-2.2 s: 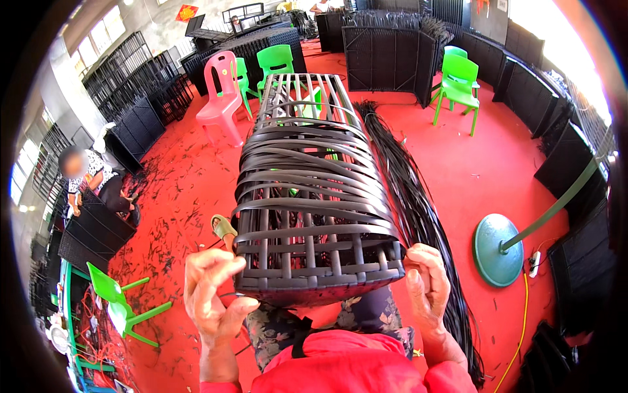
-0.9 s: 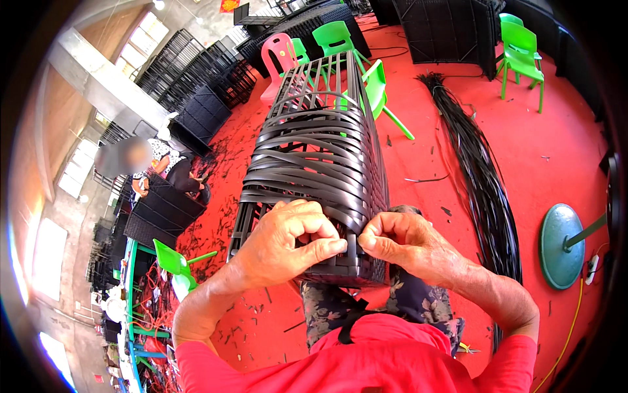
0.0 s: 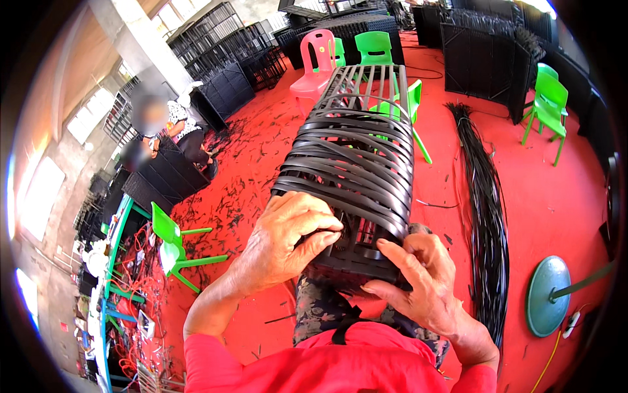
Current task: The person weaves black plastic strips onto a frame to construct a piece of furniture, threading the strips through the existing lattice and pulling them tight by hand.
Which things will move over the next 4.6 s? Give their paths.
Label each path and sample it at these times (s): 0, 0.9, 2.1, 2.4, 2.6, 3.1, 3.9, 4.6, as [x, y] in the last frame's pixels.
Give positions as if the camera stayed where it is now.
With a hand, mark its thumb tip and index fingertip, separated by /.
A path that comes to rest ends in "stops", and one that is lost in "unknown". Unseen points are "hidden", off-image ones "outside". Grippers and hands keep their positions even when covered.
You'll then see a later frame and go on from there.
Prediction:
partly woven black furniture frame: [351, 177] [334, 186] [410, 213] [419, 227] [425, 229] [448, 225] [407, 210] [408, 219]
left hand: [342, 244]/[341, 226] [283, 236]/[273, 194] [352, 257]/[353, 241] [352, 284]/[356, 268] [359, 284]/[361, 274] [349, 282]/[348, 278] [402, 296]/[404, 267] [412, 303]/[409, 267]
right hand: [370, 288]/[383, 241] [377, 274]/[382, 246] [460, 289]/[492, 245] [496, 294]/[527, 248] [504, 294]/[538, 249] [454, 301]/[496, 258] [456, 313]/[490, 263] [460, 298]/[492, 251]

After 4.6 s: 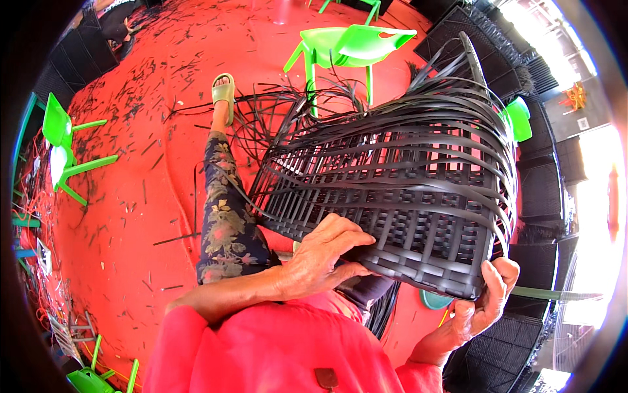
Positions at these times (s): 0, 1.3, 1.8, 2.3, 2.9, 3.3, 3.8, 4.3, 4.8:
partly woven black furniture frame: [397, 182] [359, 173] [388, 111] [366, 104] [406, 135] [379, 109] [376, 114] [366, 113] [387, 113]
left hand: [358, 273]/[370, 235] [256, 206]/[248, 198] [262, 288]/[260, 272] [292, 308]/[270, 318] [339, 318]/[325, 288] [335, 260]/[323, 219] [329, 255]/[296, 184] [307, 232]/[284, 199] [325, 235]/[321, 166]
right hand: [451, 305]/[484, 264] [409, 293]/[437, 241] [256, 269]/[227, 207] [170, 235]/[166, 88] [390, 249]/[424, 224] [293, 261]/[320, 224] [293, 267]/[310, 225] [288, 257]/[322, 209] [291, 292]/[336, 200]

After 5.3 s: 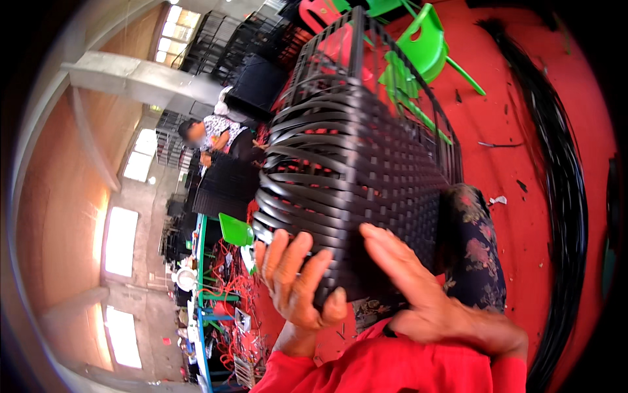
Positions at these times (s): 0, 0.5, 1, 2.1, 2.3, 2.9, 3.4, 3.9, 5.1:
partly woven black furniture frame: [353, 162] [323, 175] [322, 160] [334, 172] [336, 175] [327, 175] [323, 180] [338, 183] [345, 163]
left hand: [336, 286]/[321, 252] [347, 287]/[332, 243] [343, 299]/[327, 261] [344, 289]/[299, 253] [325, 302]/[302, 267] [294, 261]/[285, 253] [267, 254]/[257, 250] [333, 292]/[302, 266] [193, 215]/[189, 208]
right hand: [370, 328]/[359, 247] outside [486, 257]/[435, 150] [380, 176]/[378, 135] [396, 252]/[390, 231] [383, 287]/[379, 264] [414, 273]/[412, 259] [432, 263]/[433, 257] [432, 277]/[431, 271]

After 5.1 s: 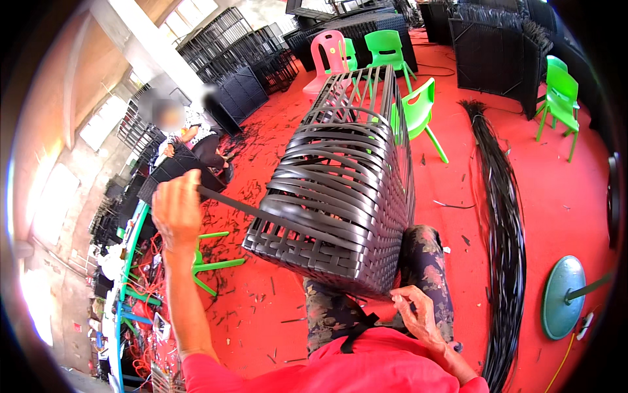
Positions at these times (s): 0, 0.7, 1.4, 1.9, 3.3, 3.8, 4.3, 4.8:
partly woven black furniture frame: [339, 187] [338, 184] [377, 194] [421, 211] [335, 199] stops
long black plastic strip: [257, 212] [246, 177] [301, 181] [351, 185] [403, 205] [410, 270] [369, 271] [329, 191]
left hand: [188, 187]/[187, 177] [184, 138]/[186, 121] [239, 171]/[240, 170] [282, 193]/[285, 191] [391, 297]/[389, 274] [334, 322]/[341, 307] [212, 276]/[211, 265] [508, 40]/[506, 24]
right hand: [400, 296]/[398, 291] [337, 283]/[311, 253] [416, 273]/[411, 256] [517, 277]/[525, 253] [461, 160]/[406, 146] [543, 122]/[520, 98] [538, 171]/[531, 155] [546, 241]/[544, 238]

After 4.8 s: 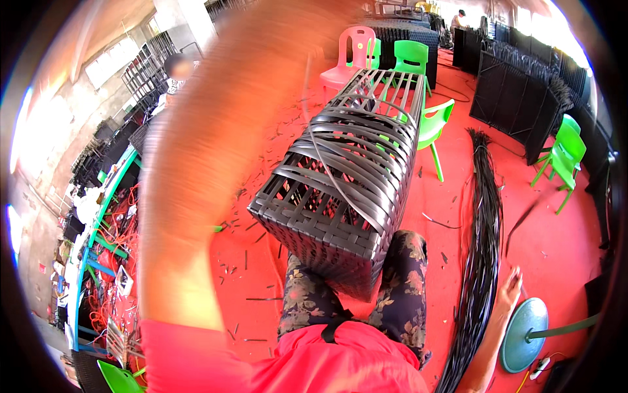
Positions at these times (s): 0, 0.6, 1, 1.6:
partly woven black furniture frame: [348, 182] [362, 168] [360, 170] [355, 172]
long black plastic strip: [334, 177] [458, 219] [433, 233] [447, 235]
left hand: [547, 97]/[549, 86] [349, 245]/[354, 231] [346, 233]/[350, 209] [353, 238]/[346, 213]
right hand: [519, 277]/[518, 273] [476, 327]/[474, 327] [470, 280]/[464, 284] [424, 278]/[420, 272]

